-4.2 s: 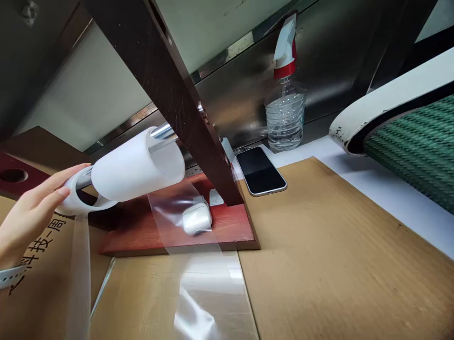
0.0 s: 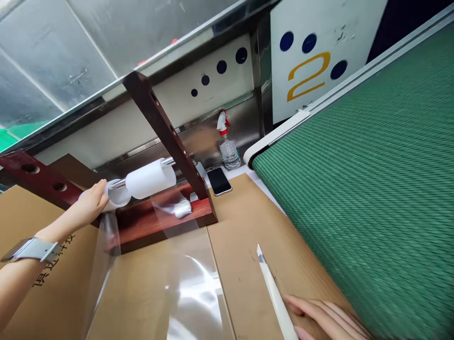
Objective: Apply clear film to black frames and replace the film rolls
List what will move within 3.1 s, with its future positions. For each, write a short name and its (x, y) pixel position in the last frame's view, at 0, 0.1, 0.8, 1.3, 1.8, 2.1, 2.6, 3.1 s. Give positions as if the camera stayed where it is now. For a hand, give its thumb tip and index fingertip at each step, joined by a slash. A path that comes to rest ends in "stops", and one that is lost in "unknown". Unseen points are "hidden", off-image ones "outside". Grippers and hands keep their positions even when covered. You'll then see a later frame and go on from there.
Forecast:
white utility knife: (277, 297) (277, 297) (270, 273) outside outside outside outside outside
wide roll of clear film: (113, 195) (114, 195) (87, 217) stops
left hand: (116, 190)/(115, 184) (115, 189)/(114, 180) outside outside outside outside outside outside

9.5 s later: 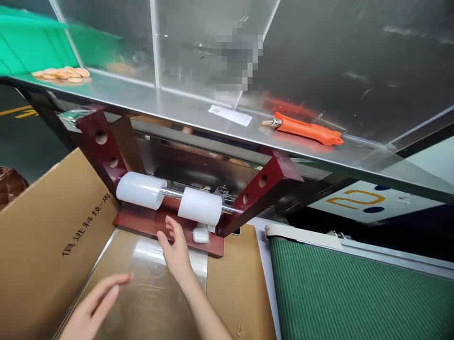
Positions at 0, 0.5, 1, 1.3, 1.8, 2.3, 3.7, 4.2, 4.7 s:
left hand: (117, 283)/(126, 276) (147, 202)/(147, 187) (154, 188)/(154, 179) (153, 192)/(154, 181) (143, 194)/(152, 176) (144, 195)/(151, 176) (155, 201)/(151, 182) outside outside
right hand: (159, 234)/(165, 217) (152, 211)/(151, 215) (143, 228)/(142, 230) (154, 208)/(155, 202) (164, 202)/(161, 198) (167, 200)/(163, 197) (159, 224)/(164, 211) outside outside

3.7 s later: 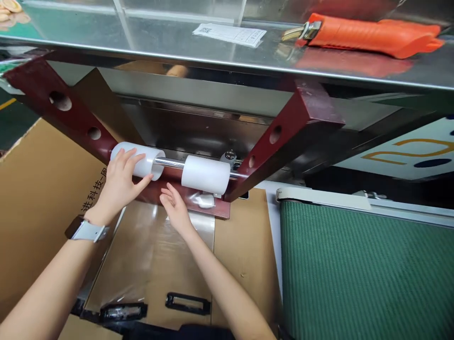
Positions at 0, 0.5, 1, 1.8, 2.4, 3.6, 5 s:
white utility knife: hidden (237, 306) (237, 306) (232, 305) (213, 325) outside (211, 218)
narrow roll of clear film: (206, 176) (206, 176) (206, 176) (206, 176) (206, 176) (206, 176) (200, 184)
black plastic frame: (188, 303) (180, 311) (174, 319) (180, 315) (181, 321) outside (182, 330)
left hand: (151, 173)/(144, 154) (95, 294)/(104, 279) (100, 323)/(113, 301) (169, 288)/(169, 280) (166, 298)/(166, 293) (171, 297)/(168, 297) (173, 289)/(171, 283)
right hand: (160, 194)/(166, 182) (199, 314)/(196, 302) (192, 313)/(192, 298) (230, 304)/(229, 297) (203, 320)/(203, 303) (211, 329)/(206, 322) (207, 199)/(214, 178)

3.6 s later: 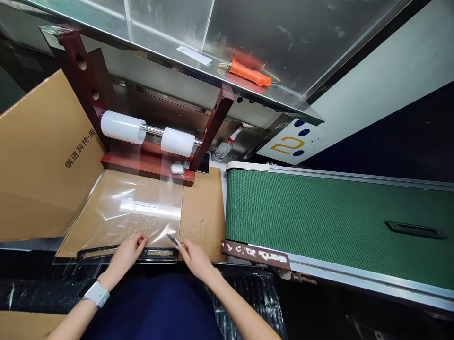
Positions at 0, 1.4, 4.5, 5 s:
white utility knife: (177, 246) (185, 158) (209, 232) (209, 232)
right hand: (180, 245)/(177, 245) (180, 156)/(186, 144) (321, 164)/(325, 148) unknown

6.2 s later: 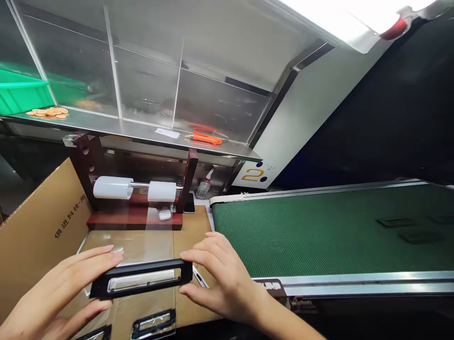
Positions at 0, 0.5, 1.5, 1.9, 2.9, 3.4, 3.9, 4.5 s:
white utility knife: (200, 278) (200, 278) (194, 261) (194, 273) (232, 272) (246, 258) (201, 267) (190, 254)
black plastic frame: (142, 279) (142, 282) (114, 268) (116, 274) (178, 245) (179, 234) (166, 241) (120, 306)
right hand: (182, 284)/(183, 257) (171, 286)/(164, 308) (195, 268)/(188, 256) (201, 277)/(185, 268) (228, 281)/(211, 262) (237, 247)/(223, 240) (199, 260)/(194, 248) (144, 299)/(142, 279)

